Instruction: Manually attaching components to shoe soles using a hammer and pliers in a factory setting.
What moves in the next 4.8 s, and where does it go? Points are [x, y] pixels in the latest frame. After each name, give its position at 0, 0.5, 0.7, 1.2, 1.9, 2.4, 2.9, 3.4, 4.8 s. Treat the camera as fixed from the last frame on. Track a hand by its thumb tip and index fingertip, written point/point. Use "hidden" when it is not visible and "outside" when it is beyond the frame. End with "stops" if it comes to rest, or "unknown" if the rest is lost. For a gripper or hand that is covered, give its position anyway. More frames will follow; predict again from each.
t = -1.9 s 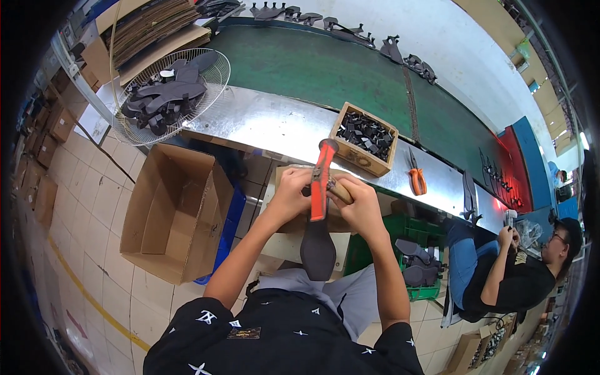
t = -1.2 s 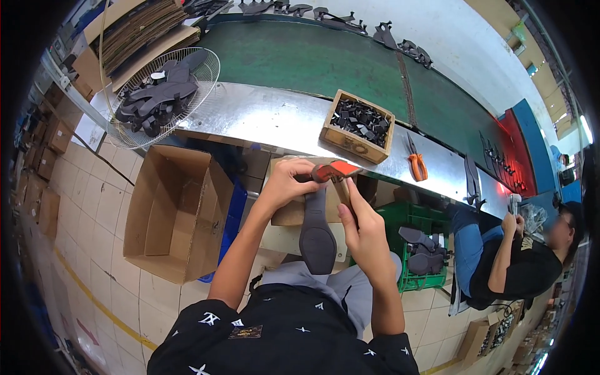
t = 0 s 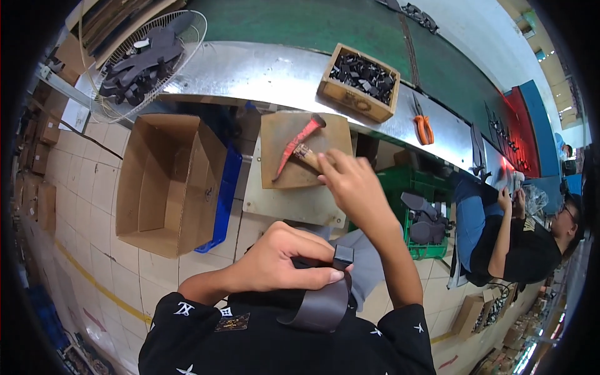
red-headed hammer with wooden handle: [306, 155] [327, 170] [327, 170] [327, 170] [327, 170] [367, 193] [419, 240] [431, 221] [402, 170]
dark grey heeled shoe sole: [323, 300] [313, 345] [318, 350] [131, 20] [166, 34] stops
dark grey heeled shoe sole: [476, 150] [476, 150] [476, 150] [476, 151] [379, 87] [299, 177] [319, 156] stops
small black heel tip: [344, 254] [366, 334] [378, 337] hidden hidden hidden hidden hidden hidden
small black heel tip: hidden hidden hidden hidden hidden hidden hidden [349, 61] [351, 171]
left hand: [336, 276]/[335, 266] [341, 343]/[349, 341] [346, 348]/[352, 344] [93, 53]/[89, 62] [390, 137]/[413, 78] [322, 120]/[318, 104] [337, 73]/[337, 69] [352, 66]/[345, 66] [339, 182]/[343, 171]
right hand: [329, 176]/[323, 151] [364, 346]/[359, 316] [371, 339]/[371, 318] [480, 167]/[485, 171] [428, 133]/[398, 123] [374, 226]/[387, 204] [405, 235]/[400, 238] [410, 213]/[404, 210] [357, 181]/[354, 170]

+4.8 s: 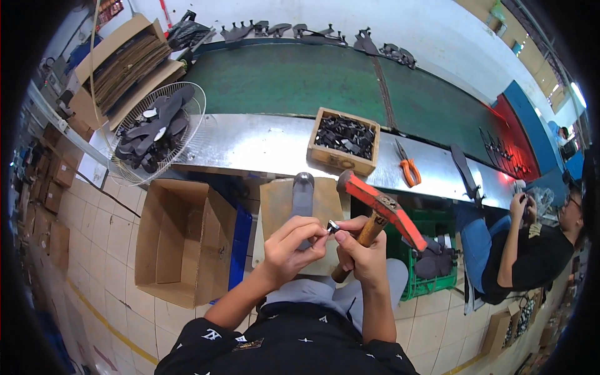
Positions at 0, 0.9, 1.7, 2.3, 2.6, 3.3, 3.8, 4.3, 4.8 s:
red-headed hammer with wooden handle: [375, 220] [317, 184] [322, 226] [323, 222] [324, 216] [321, 186] [321, 179] [320, 186] [351, 170]
dark grey heeled shoe sole: [303, 206] [313, 249] [310, 255] [310, 252] [310, 251] [311, 248] [313, 248] [313, 249] [307, 245]
small black heel tip: [332, 228] hidden hidden hidden hidden [305, 196] [304, 196] [304, 197] [300, 192]
left hand: [323, 238]/[323, 230] [311, 203]/[307, 192] [315, 205]/[311, 191] [311, 200]/[308, 186] [310, 204]/[310, 189] [311, 201]/[313, 193] [316, 204]/[310, 187] [314, 204]/[310, 192] [303, 200]/[302, 189]
right hand: [338, 235]/[336, 227] [320, 190]/[317, 181] [325, 209]/[326, 206] [324, 207]/[328, 206] [326, 204]/[331, 204] [316, 201]/[316, 189] [319, 191]/[319, 184] [317, 196]/[315, 187] [337, 190]/[339, 182]

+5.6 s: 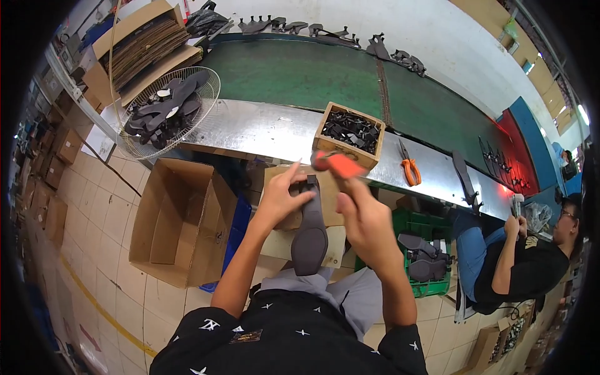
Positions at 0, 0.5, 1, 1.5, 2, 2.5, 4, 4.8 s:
red-headed hammer with wooden handle: [341, 174] [397, 187] [329, 173] [326, 202] [326, 202] [326, 202] [349, 227] [405, 254]
dark grey heeled shoe sole: [310, 232] [311, 233] [320, 274] [327, 346] [355, 317] [434, 250] [436, 259] [436, 259]
dark grey heeled shoe sole: [465, 178] [465, 178] [465, 178] [465, 178] [465, 178] [460, 176] [301, 232] [321, 204]
small black heel tip: [310, 179] [312, 180] [326, 223] [348, 301] [388, 279] hidden hidden hidden
left hand: [313, 193]/[305, 163] [311, 202]/[293, 158] [318, 234]/[322, 227] [343, 316]/[359, 309] [385, 289]/[384, 299] [423, 235]/[420, 232] [308, 184]/[300, 163] [347, 130]/[348, 130]
right hand: [343, 200]/[342, 182] [356, 205]/[354, 179] [333, 188]/[333, 170] [375, 295]/[335, 297] [410, 276]/[383, 271] [469, 198]/[478, 193] [354, 244]/[371, 235] [392, 250]/[387, 246]

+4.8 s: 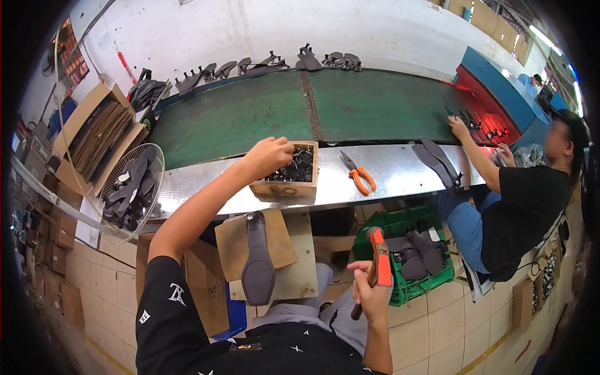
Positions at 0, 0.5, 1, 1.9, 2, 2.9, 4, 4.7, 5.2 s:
red-headed hammer with wooden handle: [375, 267] [312, 220] [289, 206] [266, 208] [265, 217] [263, 224] [253, 230] [263, 256] [263, 256]
dark grey heeled shoe sole: [258, 260] [258, 260] [250, 271] [259, 276] [258, 278] [260, 275] [254, 336] outside outside
small black heel tip: hidden hidden [257, 217] [250, 226] [248, 228] [259, 220] [269, 291] [304, 374] outside
left hand: [283, 164]/[284, 164] [290, 241]/[291, 237] [265, 227]/[250, 211] [263, 228]/[258, 217] [263, 229]/[258, 217] [260, 229]/[261, 216] [269, 305]/[263, 299] outside outside
right hand: [355, 269]/[350, 267] [297, 234]/[294, 223] [271, 226]/[277, 222] [265, 223]/[266, 213] [265, 226]/[266, 216] [264, 240]/[263, 218] [266, 244]/[259, 219] outside/[290, 360] outside

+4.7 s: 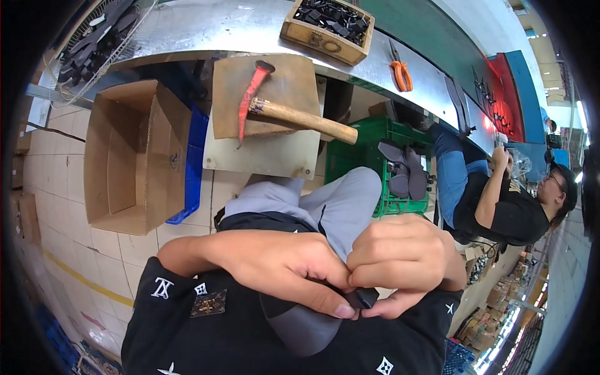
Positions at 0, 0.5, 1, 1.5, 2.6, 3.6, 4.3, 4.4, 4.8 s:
dark grey heeled shoe sole: [305, 323] [318, 342] [320, 336] [324, 341] [337, 307] [315, 350] [331, 330] [347, 302] [332, 265]
small black heel tip: [366, 297] [379, 330] [380, 326] [382, 325] [370, 267] [370, 341] [376, 305] [383, 262] [358, 201]
left hand: [346, 316]/[344, 312] [350, 337]/[351, 332] [354, 334]/[350, 330] [356, 333]/[342, 323] [358, 284]/[351, 280] [347, 347]/[340, 341] [358, 316]/[346, 312] [366, 282]/[362, 282] [359, 224]/[358, 228]
right hand: [361, 305]/[353, 277] [370, 336]/[379, 308] [374, 326]/[377, 307] [383, 327]/[383, 302] [364, 274]/[360, 246] [369, 340]/[370, 322] [381, 311]/[374, 284] [399, 274]/[379, 244] [402, 95]/[406, 99]

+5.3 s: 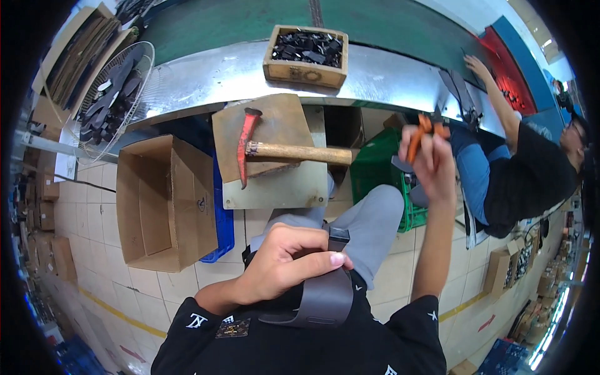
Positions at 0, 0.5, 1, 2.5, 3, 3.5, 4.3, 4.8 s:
orange-handled pliers: [429, 129] [409, 269] [415, 278] [416, 280] [414, 291] [409, 292] [445, 164] [389, 88]
dark grey heeled shoe sole: [322, 295] [339, 319] [344, 316] [342, 322] [336, 329] [337, 331] [327, 332] [255, 243]
small black heel tip: [339, 234] [371, 261] [374, 262] [375, 266] [371, 272] [366, 271] [360, 279] hidden
left hand: [339, 254]/[335, 267] [370, 280]/[378, 284] [370, 279]/[371, 289] [374, 286]/[372, 297] [373, 291]/[369, 299] [366, 290]/[368, 295] [356, 299]/[356, 307] [244, 196]/[254, 201]
right hand: [433, 135]/[413, 133] [413, 296]/[412, 279] [416, 297]/[421, 283] [411, 311]/[435, 298] [407, 320]/[420, 298] [408, 320]/[418, 303] [438, 191]/[447, 197] [392, 96]/[392, 93]

